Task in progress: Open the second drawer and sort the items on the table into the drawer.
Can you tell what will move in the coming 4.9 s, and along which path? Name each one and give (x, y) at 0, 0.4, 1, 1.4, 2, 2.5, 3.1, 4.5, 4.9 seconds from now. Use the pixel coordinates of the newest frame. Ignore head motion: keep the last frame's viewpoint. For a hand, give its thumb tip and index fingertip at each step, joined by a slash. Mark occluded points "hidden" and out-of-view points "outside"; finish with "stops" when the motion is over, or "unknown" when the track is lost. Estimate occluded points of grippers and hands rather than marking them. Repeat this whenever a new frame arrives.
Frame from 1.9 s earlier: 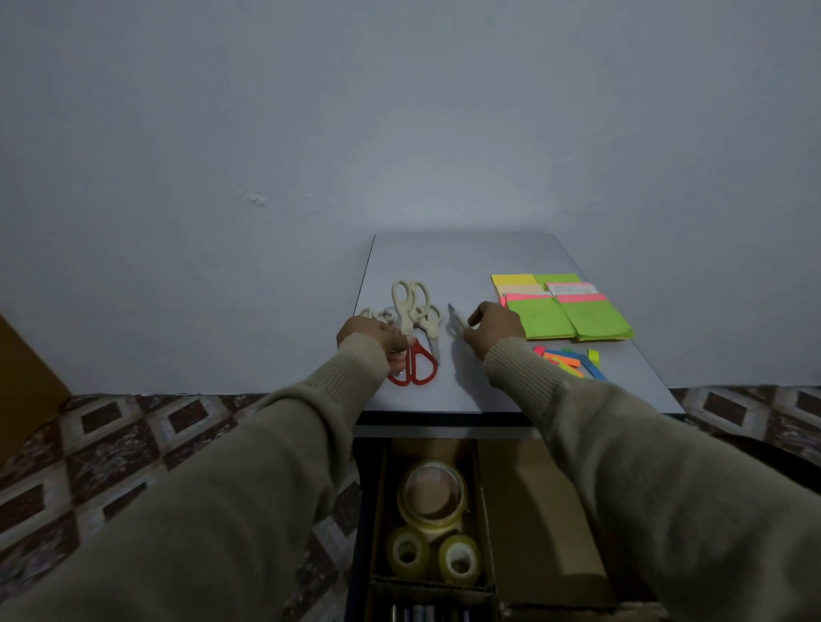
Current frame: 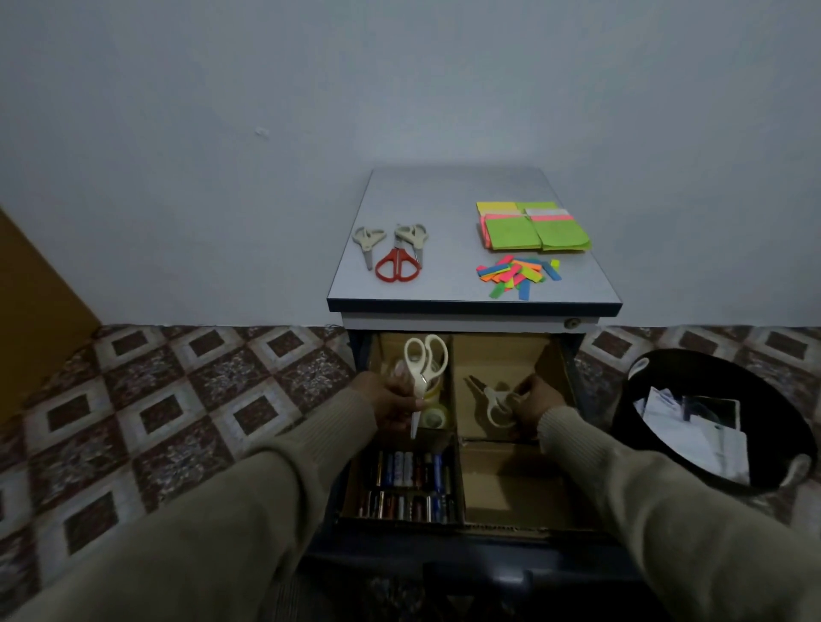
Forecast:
white-handled scissors: (493, 400) (481, 409) (465, 421) stops
white-handled scissors: (422, 375) (411, 371) (421, 377) (457, 381) (503, 370) (497, 377) (491, 403) stops
left hand: (424, 402)/(419, 393) (411, 396)/(406, 389) (421, 401)/(417, 395) (455, 405)/(455, 402) (508, 399)/(496, 395) (420, 373)/(407, 354) (404, 385)/(386, 352) (391, 370)/(389, 361) (379, 299)/(380, 296)

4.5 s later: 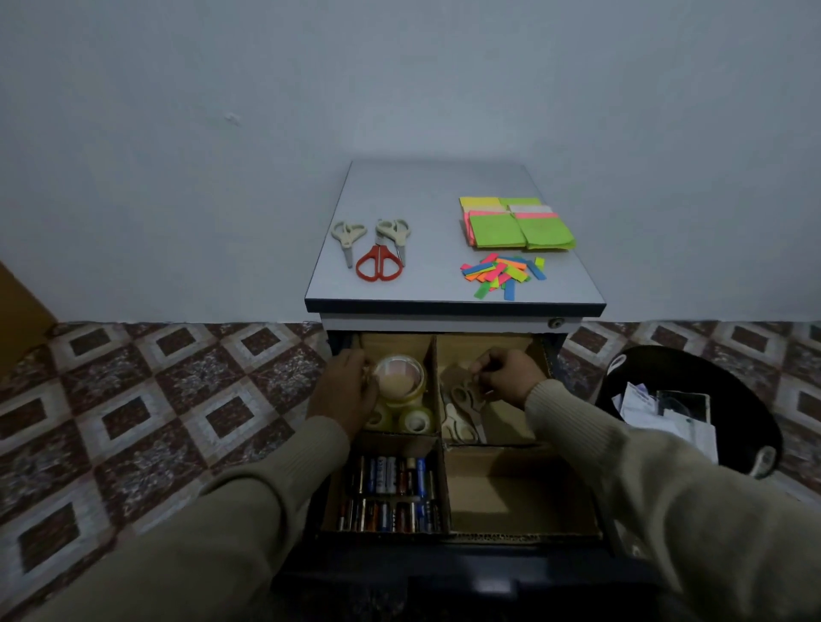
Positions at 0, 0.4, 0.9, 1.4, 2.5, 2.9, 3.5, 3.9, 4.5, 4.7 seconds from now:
white-handled scissors: (396, 236) (396, 236) (396, 236) (395, 230) (445, 255) (474, 344) (499, 400) (509, 406) (500, 421) (499, 422)
white-handled scissors: (348, 239) (348, 239) (348, 239) (351, 231) (363, 259) (404, 335) (413, 379) (414, 385) (417, 380) (428, 381)
left hand: (374, 373)/(371, 362) (361, 299)/(362, 296) (343, 240)/(341, 241) (348, 247)/(331, 241) (365, 287)/(355, 289) (394, 367)/(387, 370) (405, 407)/(403, 409) (403, 414)/(403, 414) (406, 407)/(408, 407) (415, 409)/(417, 408)
right hand: (480, 372)/(472, 370) (438, 302)/(430, 301) (417, 243)/(408, 246) (405, 241)/(416, 233) (460, 284)/(464, 285) (500, 371)/(493, 361) (512, 389)/(504, 399) (505, 393)/(507, 393) (516, 395)/(514, 397) (515, 412)/(514, 409)

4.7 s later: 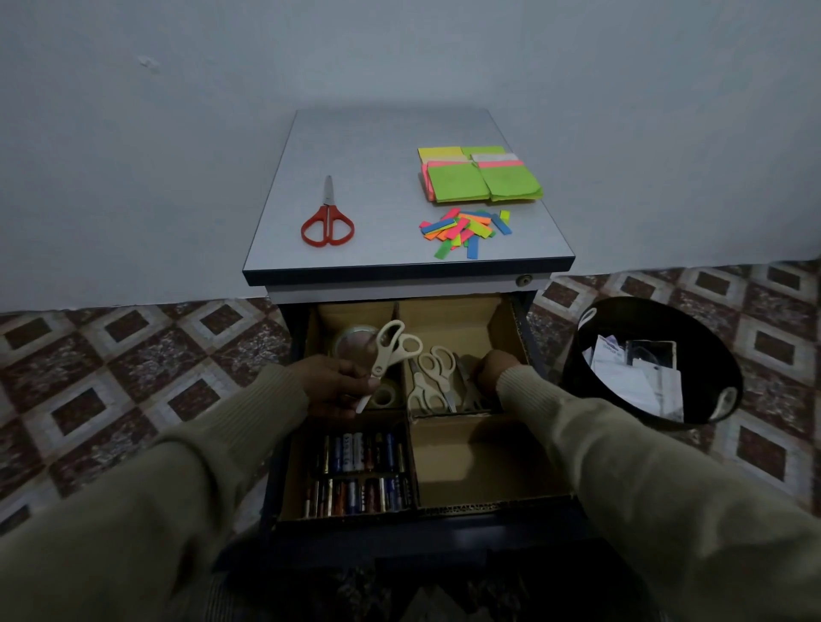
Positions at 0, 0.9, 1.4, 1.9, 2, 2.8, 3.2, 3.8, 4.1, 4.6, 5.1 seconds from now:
white-handled scissors: (390, 354) (422, 348) (455, 334) (473, 339) (478, 341) (478, 356) stops
red-handled scissors: (328, 217) (328, 217) (328, 217) (328, 217) (328, 217) (328, 217) (328, 217) (324, 215) (327, 225) (337, 248) (406, 294)
left hand: (377, 385)/(379, 384) (432, 382)/(431, 376) (467, 374)/(456, 368) (446, 356)/(441, 356) (421, 358)/(418, 351) (349, 373)/(348, 356) (321, 321)/(327, 313) (273, 264)/(281, 259) (274, 264)/(282, 258) (310, 272)/(282, 226) (405, 338)/(374, 269)
right hand: (485, 377)/(484, 374) (439, 394)/(453, 380) (464, 388)/(463, 382) (475, 376)/(477, 379) (482, 374)/(485, 377) (494, 375)/(492, 374) (416, 326)/(414, 321) (321, 245)/(319, 225) (337, 233)/(344, 225) (346, 260)/(369, 250) (434, 311)/(440, 296)

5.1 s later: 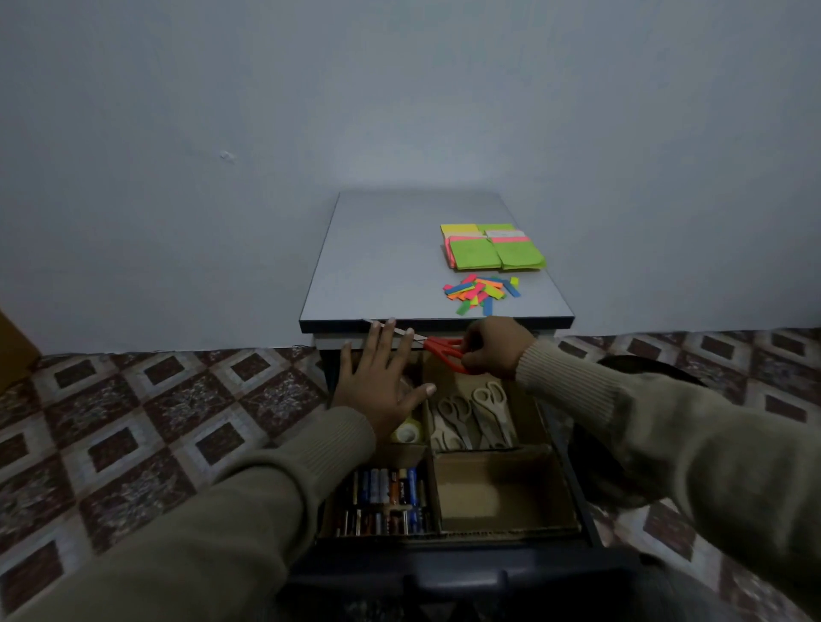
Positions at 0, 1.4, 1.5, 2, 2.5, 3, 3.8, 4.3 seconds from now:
red-handled scissors: (435, 345) (473, 412) (472, 413) (472, 418) (481, 421) stops
left hand: (437, 380)/(412, 323) (442, 405)/(420, 367) (441, 405)/(420, 367) (442, 398)/(426, 379) (447, 372)/(446, 349) (480, 278)/(475, 256) (478, 267)/(470, 230) (472, 236)/(469, 227)
right hand: (460, 359)/(464, 347) (489, 416)/(498, 418) (489, 421)/(498, 421) (485, 421)/(494, 406) (495, 365)/(497, 358) (517, 278)/(524, 277) (521, 267)/(516, 230) (541, 240)/(529, 231)

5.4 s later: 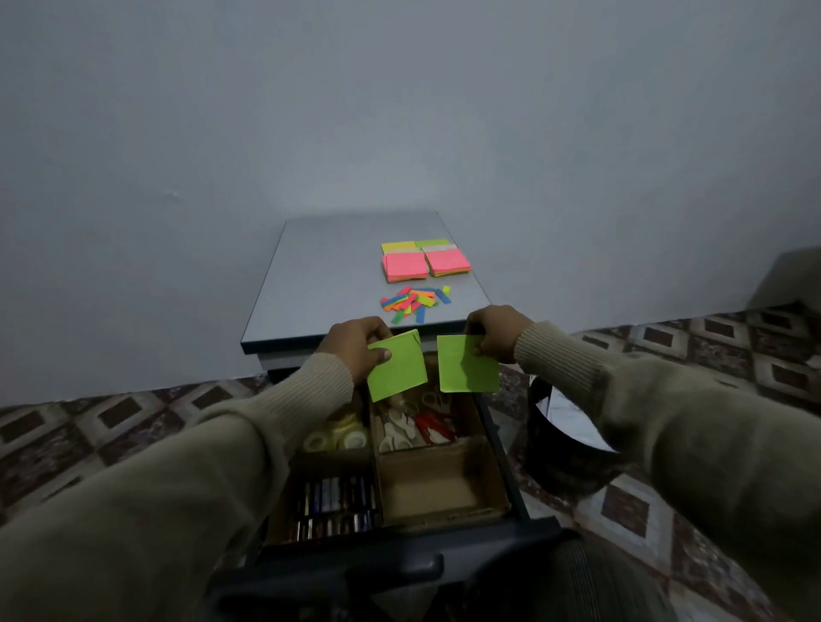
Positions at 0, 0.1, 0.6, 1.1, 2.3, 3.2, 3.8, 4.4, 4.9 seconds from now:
green sticky note pad: (396, 365) (395, 387) (378, 424) (368, 444) (380, 455) (415, 500) (413, 506) (418, 506) (412, 510)
green sticky note pad: (468, 363) (468, 390) (460, 484) (455, 500) stops
left hand: (387, 353)/(387, 340) (386, 371)/(386, 357) (368, 410)/(367, 395) (358, 427)/(358, 413) (366, 436)/(368, 422) (398, 466)/(403, 456) (393, 490)/(396, 485) (405, 517)/(386, 505) (413, 507)/(397, 491)
right hand: (478, 345)/(467, 332) (477, 370)/(467, 354) (474, 451)/(451, 435) (448, 471)/(439, 469) (455, 483)/(443, 472) (496, 445)/(478, 437) (493, 448)/(480, 441) (498, 447)/(484, 441) (502, 453)/(484, 448)

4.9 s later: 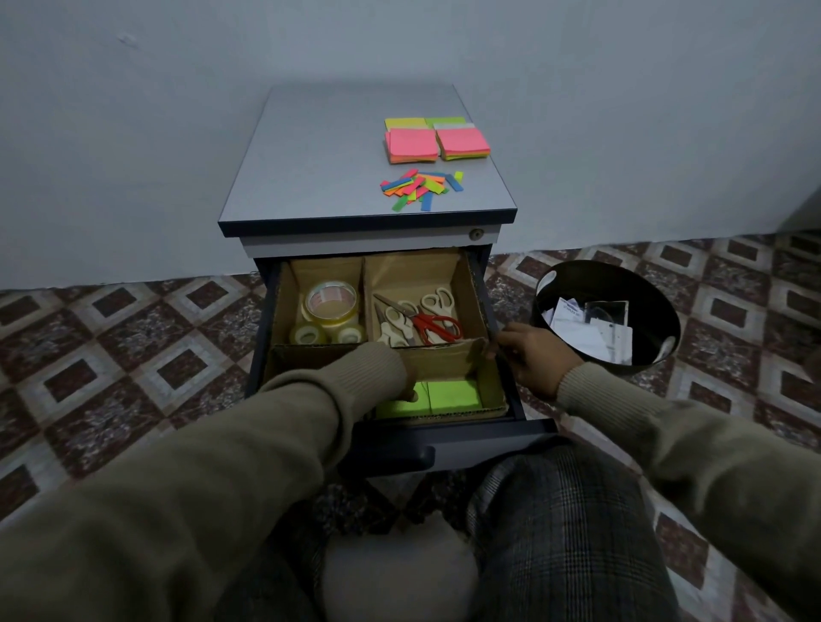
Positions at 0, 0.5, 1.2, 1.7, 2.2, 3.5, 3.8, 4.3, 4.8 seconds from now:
pink sticky note pad: (412, 142) (412, 142) (412, 142) (412, 142) (415, 141) (412, 137) (407, 124) (405, 180) (381, 307)
pink sticky note pad: (463, 140) (463, 140) (463, 140) (463, 140) (456, 137) (466, 145) (468, 132) (471, 173) (457, 335)
left hand: (408, 399)/(392, 383) (419, 404)/(425, 398) (417, 326)/(430, 327) (407, 196)/(416, 196) (413, 144)/(403, 122) (405, 116)/(403, 107) (399, 105)/(399, 97) (398, 166)/(400, 151) (375, 286)/(378, 270)
right hand: (505, 352)/(486, 346) (518, 352)/(498, 349) (496, 308)/(478, 307) (476, 190)/(462, 195) (459, 142)/(452, 131) (479, 125)/(472, 114) (487, 106)/(475, 101) (491, 149)/(472, 140) (472, 307)/(451, 285)

